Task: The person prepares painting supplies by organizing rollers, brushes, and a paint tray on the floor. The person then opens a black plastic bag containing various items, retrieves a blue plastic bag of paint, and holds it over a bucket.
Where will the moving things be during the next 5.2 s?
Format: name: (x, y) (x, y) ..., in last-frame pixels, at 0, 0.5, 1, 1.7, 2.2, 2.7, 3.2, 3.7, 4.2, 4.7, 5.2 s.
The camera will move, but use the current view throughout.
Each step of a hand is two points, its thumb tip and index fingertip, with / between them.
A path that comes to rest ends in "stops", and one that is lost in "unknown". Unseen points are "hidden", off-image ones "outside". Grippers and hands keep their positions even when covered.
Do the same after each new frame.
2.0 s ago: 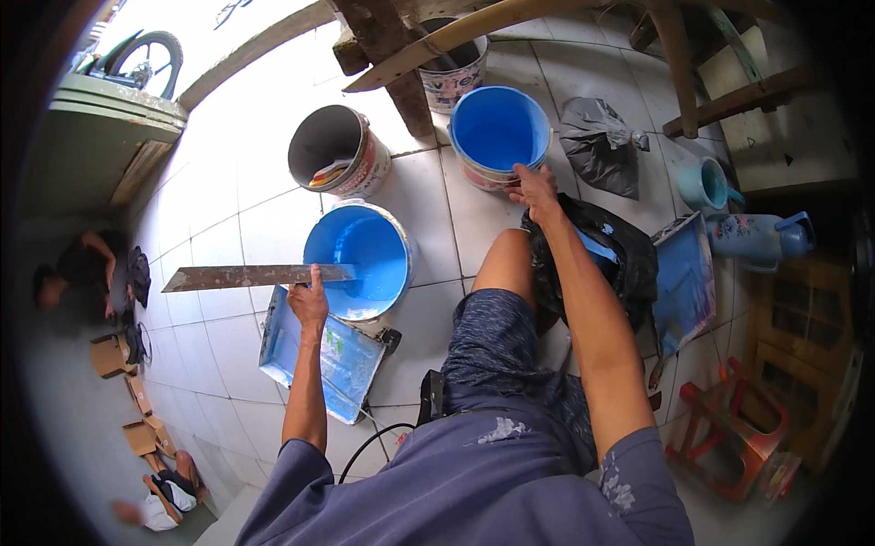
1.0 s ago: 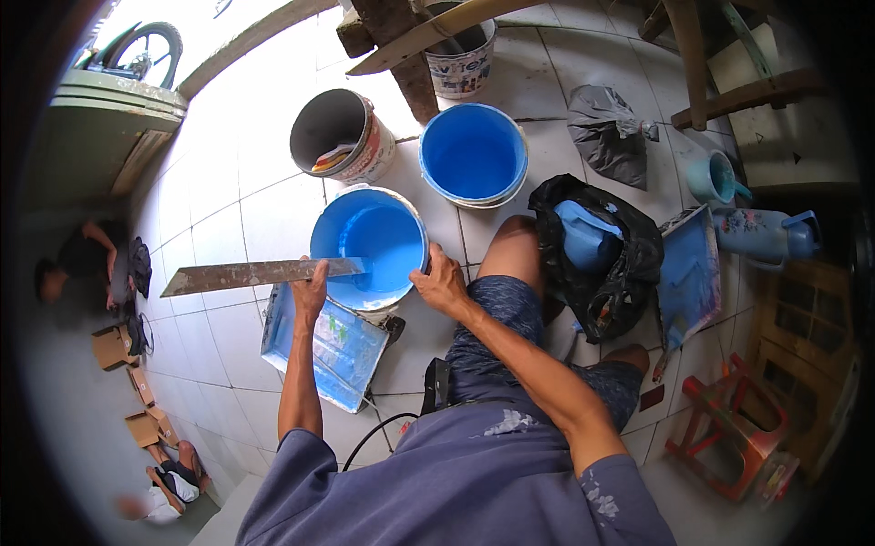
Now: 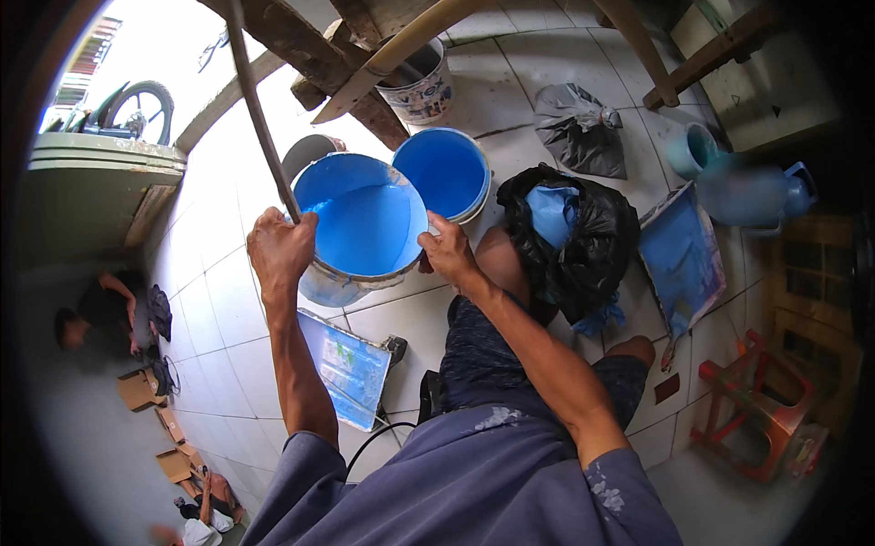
white bucket of blue paint: (358, 224) (370, 218) (368, 215) (365, 219) (359, 250) (358, 264) stops
flat wooden stirring stick: (262, 123) (320, 92) (325, 94) (300, 101) (241, 245) (267, 289) (280, 289) stops
large black plastic bag: (577, 246) (577, 246) (577, 246) (577, 246) (577, 246) (577, 246) (572, 222) (587, 239) (640, 289) (604, 275) (603, 268)
blue plastic bag of paint: (551, 213) (551, 213) (551, 213) (551, 213) (551, 213) (551, 213) (551, 213) (551, 188) (617, 277) (578, 253) (584, 251)
left hand: (305, 218)/(289, 235) (329, 191)/(307, 204) (334, 185)/(311, 196) (323, 199)/(302, 214) (313, 267)/(308, 276) (326, 284)/(320, 288) (413, 315)/(403, 319) (536, 158)/(529, 160) (571, 237)/(561, 245) (546, 208)/(538, 219) (547, 216)/(533, 225)
right hand: (421, 236)/(415, 215) (425, 237)/(415, 225) (425, 235)/(414, 224) (423, 235)/(420, 217) (412, 270)/(421, 246) (400, 284)/(410, 255) (551, 230)/(561, 217) (613, 266)/(608, 277) (664, 323)/(655, 329) (541, 308)/(542, 307) (521, 310)/(525, 310)

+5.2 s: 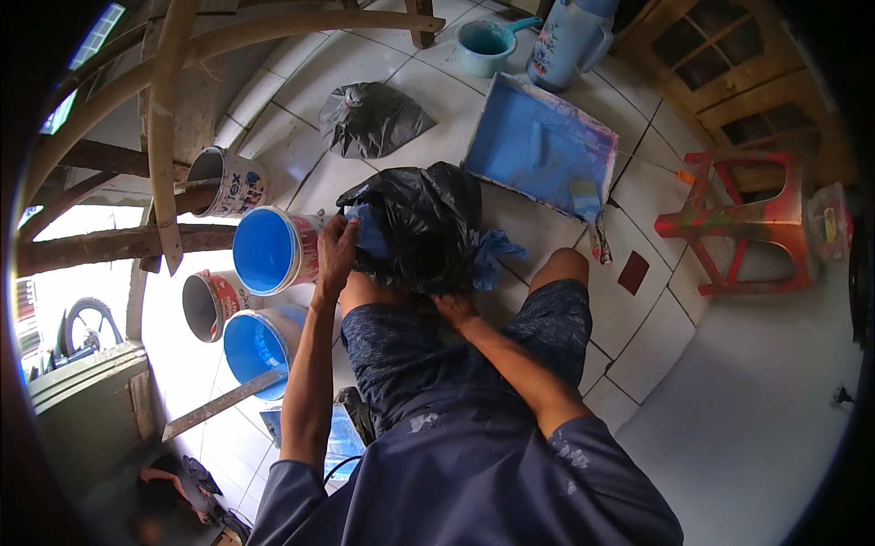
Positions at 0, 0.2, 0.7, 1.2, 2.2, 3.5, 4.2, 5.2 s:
large black plastic bag: (417, 227) (419, 226) (412, 226) (395, 227) (403, 223) (417, 274) stops
blue plastic bag of paint: (366, 232) (369, 232) (368, 231) (375, 228) (389, 250) (410, 270) (412, 264) (419, 263)
dark red sandpaper sheet: hidden hidden hidden (440, 226) (333, 187) stops
small pale green roller sleeve: hidden hidden hidden (482, 235) (357, 186) stops
left hand: (357, 218)/(354, 234) (357, 222)/(353, 236) (356, 221)/(351, 225) (367, 215)/(369, 219) (382, 244)/(387, 249) (409, 269)/(407, 263) (417, 278)/(418, 266) (438, 265)/(435, 259)
right hand: (433, 301)/(441, 297) (425, 313)/(426, 300) (435, 309)/(434, 298) (438, 243)/(454, 232) (399, 250)/(395, 227) (423, 257)/(421, 251) (419, 266)/(406, 254) (449, 274)/(440, 263)

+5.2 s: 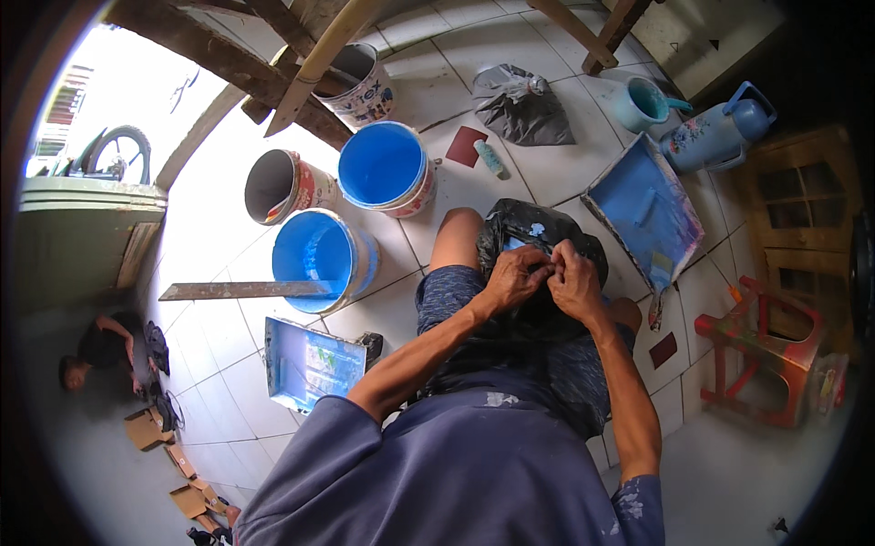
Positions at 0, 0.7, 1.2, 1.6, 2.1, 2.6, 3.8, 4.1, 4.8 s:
left hand: (545, 263)/(543, 256) (524, 241)/(521, 236) (523, 240)/(520, 234) (522, 238)/(519, 233) (517, 243)/(514, 235) (508, 244)/(513, 231) (512, 228)/(511, 230) stops
right hand: (553, 275)/(553, 262) (561, 256)/(562, 233) (544, 227)/(545, 226) (543, 231)/(545, 227) (527, 239)/(522, 223) (511, 234)/(502, 216) (576, 338)/(570, 325) (571, 263)/(574, 260) (534, 246)/(542, 224)

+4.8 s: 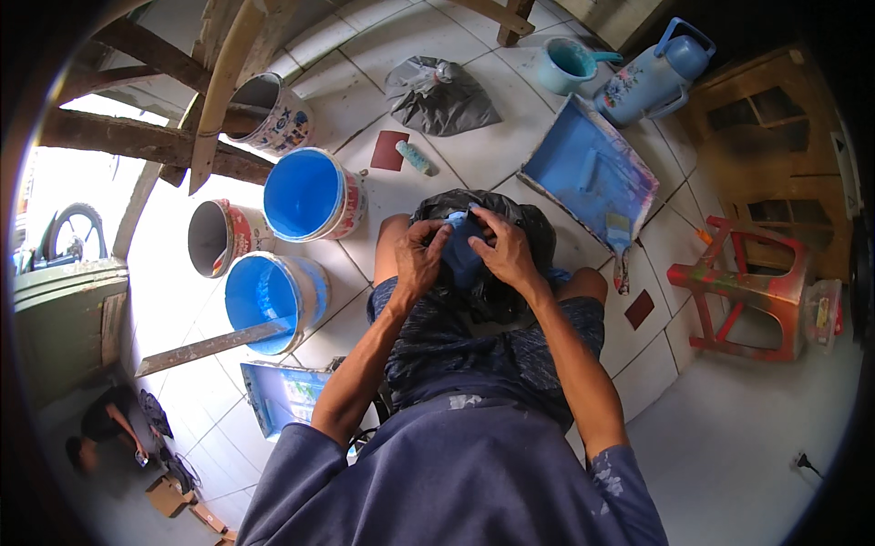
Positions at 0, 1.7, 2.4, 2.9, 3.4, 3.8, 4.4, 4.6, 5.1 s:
red-labelled bucket with blue interior: (310, 195) (319, 142) (324, 137) stops
white bucket of blue paint: (275, 302) (275, 302) (275, 302) (276, 286) (292, 238) stops
flat wooden stirring stick: (212, 345) (212, 345) (212, 345) (207, 321) (208, 261) stops
blue plastic bag of paint: (462, 248) (462, 242) (461, 242) (462, 241) (463, 238) (470, 233) (473, 229) (473, 230) (468, 236)
paint tray with blue and green stains: (284, 397) (284, 397) (284, 397) (284, 397) (284, 397) (284, 397) (290, 407) (283, 408) (267, 405)
left hand: (445, 229)/(445, 229) (327, 171)/(317, 171) (275, 345)/(282, 340) (289, 334)/(279, 327) (301, 283)/(293, 280) (391, 382)/(391, 385) (363, 404)/(361, 414) (352, 411)/(347, 421) (349, 392)/(343, 401)
right hand: (472, 241)/(477, 216) (470, 235)/(467, 223) (473, 231)/(468, 221) (472, 231)/(469, 223) (472, 229)/(469, 221) (478, 226)/(475, 218) (482, 222)/(479, 215) (481, 224)/(478, 216) (476, 227)/(474, 222)

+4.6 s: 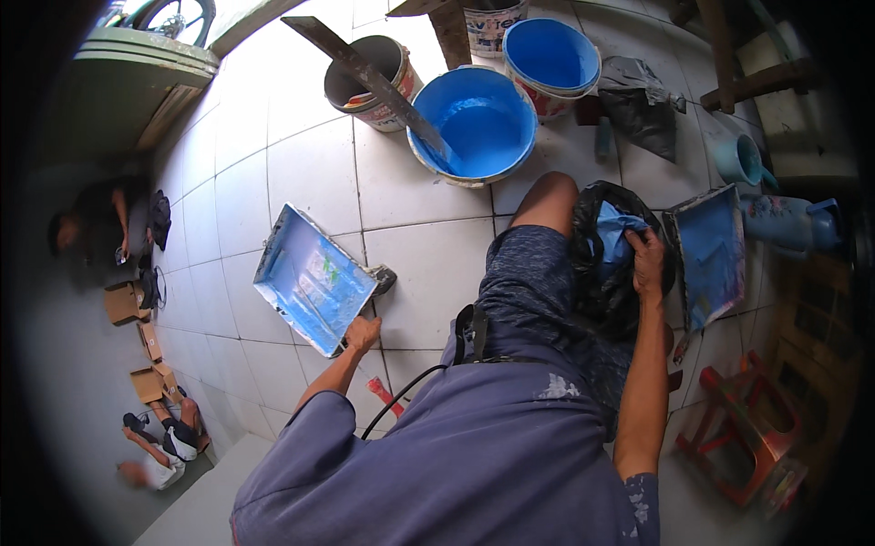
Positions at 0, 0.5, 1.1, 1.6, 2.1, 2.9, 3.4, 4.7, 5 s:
large black plastic bag: (618, 262) (615, 263) (626, 258) (624, 252) (636, 255) (635, 257) (627, 258) (615, 275) (652, 257)
blue plastic bag of paint: (617, 232) (611, 234) (612, 231) (616, 246) (619, 252) (617, 257) (616, 273) (648, 268) (652, 256)
paint tray with blue and green stains: (316, 280) (307, 259) stops
left hand: (379, 320)/(365, 326) (397, 301)/(383, 307) (608, 224)/(605, 210) (608, 218)/(606, 212) (611, 234)/(608, 234) (612, 249)/(609, 247) (593, 244)/(600, 226) (573, 222)/(579, 201) (652, 290)/(660, 260)
right hand: (627, 232)/(627, 224) (623, 232)/(622, 226) (625, 224)/(629, 215) (638, 275)/(640, 256) (630, 248)/(645, 219) (629, 255)/(631, 241) (636, 285)/(635, 281) (673, 304)/(668, 303) (664, 289)/(661, 288)

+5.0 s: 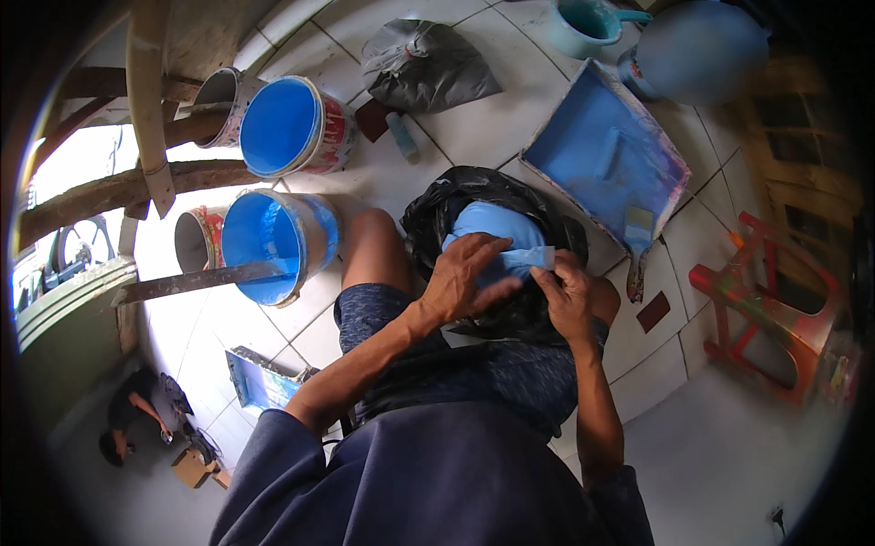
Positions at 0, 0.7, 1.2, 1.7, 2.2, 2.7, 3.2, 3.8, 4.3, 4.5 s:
large black plastic bag: (495, 246) (511, 256) (508, 251) (506, 251) (439, 189) stops
blue plastic bag of paint: (498, 243) (491, 246) (484, 243) (486, 240) (476, 241) (489, 248) (462, 260) (569, 378) (510, 420) (457, 368)
left hand: (515, 284)/(509, 242) (483, 241)/(475, 248) (474, 245)/(466, 251) (474, 242)/(465, 249) (452, 243)/(446, 250) (488, 269)/(484, 274) (443, 301)/(440, 299) (571, 529)/(576, 467) (469, 536)/(481, 488) (368, 443)/(389, 421)
right hand: (535, 269)/(535, 267) (561, 290)/(563, 281) (529, 264)/(529, 257) (547, 249)/(531, 248) (528, 228)/(521, 227) (537, 235)/(529, 224) (533, 222)/(504, 214) (636, 322)/(619, 276) (597, 355)/(580, 303) (525, 330)/(543, 280)

